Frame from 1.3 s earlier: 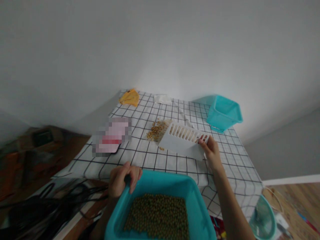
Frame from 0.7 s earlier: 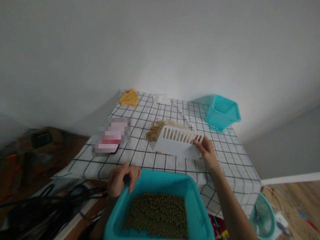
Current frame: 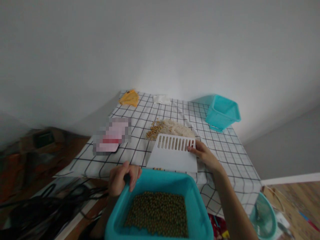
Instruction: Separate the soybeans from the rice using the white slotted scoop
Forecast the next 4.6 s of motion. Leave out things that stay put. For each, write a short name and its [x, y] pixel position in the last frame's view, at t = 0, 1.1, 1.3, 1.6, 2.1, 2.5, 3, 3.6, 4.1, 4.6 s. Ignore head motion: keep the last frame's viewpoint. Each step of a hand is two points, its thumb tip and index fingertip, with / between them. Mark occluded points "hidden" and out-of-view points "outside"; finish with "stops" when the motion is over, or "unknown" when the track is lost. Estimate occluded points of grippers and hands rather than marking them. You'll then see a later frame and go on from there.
white slotted scoop: [174, 153] [172, 155] [172, 154] [176, 152] [179, 141] [172, 148] [175, 144] [180, 139] [194, 128] [180, 104]
teal plastic bin with soybeans: [159, 207] [158, 206] [158, 205] [158, 205] [159, 207] [160, 207] [161, 218] [163, 215] [161, 220] [159, 206]
right hand: [187, 148]/[186, 147] [183, 150]/[183, 151] [184, 151]/[183, 150] [192, 147]/[189, 147] [193, 140]/[191, 139] [186, 145]/[183, 141] [190, 143]/[187, 141] [193, 139]/[192, 138] [206, 130]/[204, 127] [191, 104]/[191, 104]

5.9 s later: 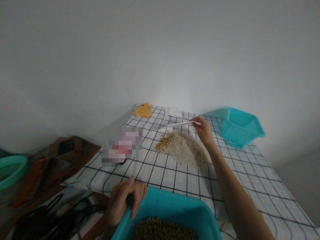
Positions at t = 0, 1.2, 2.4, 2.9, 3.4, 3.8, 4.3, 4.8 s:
white slotted scoop: [179, 125] [176, 130] [159, 170] [167, 152] [197, 121] [199, 125] [191, 123] [181, 124]
teal plastic bin with soybeans: [166, 222] [161, 223] [135, 228] [134, 229] [134, 229] [143, 226] [153, 223] [153, 220]
left hand: [133, 178]/[134, 215] [124, 176]/[126, 211] [105, 173]/[99, 206] unknown
right hand: [192, 122]/[190, 123] [192, 122]/[190, 123] [174, 155]/[173, 157] [186, 142]/[184, 142] [214, 120]/[212, 122] [215, 121]/[211, 122] [202, 124]/[202, 119] [195, 125]/[192, 121]

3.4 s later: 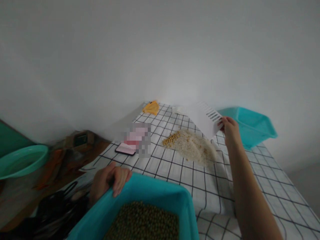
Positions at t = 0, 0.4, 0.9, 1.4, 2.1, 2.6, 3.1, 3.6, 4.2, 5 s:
white slotted scoop: [204, 119] [206, 123] [198, 121] [188, 122] [180, 127] [182, 126] [176, 133] [184, 122] [201, 124] [189, 129]
teal plastic bin with soybeans: [142, 214] [151, 212] [160, 210] stops
left hand: [119, 161]/[114, 190] [122, 163]/[120, 192] [133, 161]/[131, 188] [131, 160]/[130, 188] [129, 161]/[129, 190] [130, 161]/[128, 191] [131, 160]/[130, 191] [130, 158]/[130, 193] [131, 160]/[129, 192] [129, 163]/[128, 192]
right hand: [221, 118]/[220, 120] [223, 119]/[219, 120] [209, 122]/[209, 117] [202, 123]/[199, 118] [194, 123]/[194, 123] [197, 121]/[197, 122] [189, 126]/[188, 127] [200, 119]/[200, 120] [214, 120]/[213, 116] [201, 122]/[198, 116]

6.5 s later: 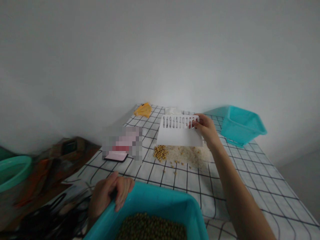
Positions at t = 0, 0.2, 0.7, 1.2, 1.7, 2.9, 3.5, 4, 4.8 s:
white slotted scoop: [180, 131] [178, 133] [182, 126] [206, 159] [188, 169] [213, 158] [228, 175] [227, 178] [223, 177]
teal plastic bin with soybeans: [152, 220] [152, 220] [152, 221] [163, 239] outside [163, 233] [163, 232] [165, 228] [163, 227]
left hand: [119, 170]/[116, 202] [119, 170]/[116, 203] [120, 169]/[118, 203] [132, 171]/[131, 207] [133, 170]/[130, 204] [132, 174]/[129, 208] stops
right hand: [192, 123]/[191, 119] [190, 124]/[189, 120] [196, 120]/[196, 117] [229, 153]/[230, 148] [205, 161]/[204, 156] [237, 157]/[236, 153] [256, 177]/[258, 172] [255, 179]/[257, 174] [249, 176]/[250, 171]

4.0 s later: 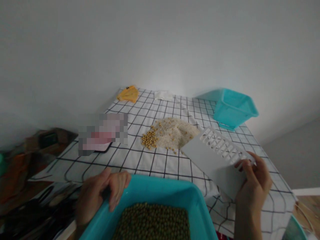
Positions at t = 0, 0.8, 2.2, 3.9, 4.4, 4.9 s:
white slotted scoop: [218, 161] [214, 160] [205, 153] [192, 151] [184, 158] [182, 160]
teal plastic bin with soybeans: [154, 215] [152, 215] [152, 217] hidden [149, 217] [149, 218]
right hand: [244, 160]/[246, 155] [239, 158]/[240, 153] [229, 148]/[229, 143] [215, 144]/[214, 139] [201, 144]/[199, 142] [201, 146]/[200, 146]

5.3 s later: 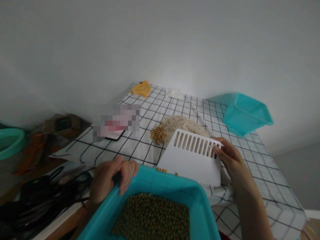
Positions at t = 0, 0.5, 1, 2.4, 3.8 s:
white slotted scoop: [193, 157] [214, 137] [224, 134] [209, 137] [190, 127]
teal plastic bin with soybeans: [153, 210] [153, 215] [152, 217] [146, 220] [141, 232]
left hand: [122, 154]/[120, 191] [124, 154]/[121, 188] [124, 153]/[121, 189] [115, 150]/[111, 182] [110, 156]/[109, 187]
right hand: [213, 147]/[212, 147] [231, 141]/[227, 138] [234, 141]/[231, 139] [228, 141]/[226, 139] [207, 121]/[209, 119]

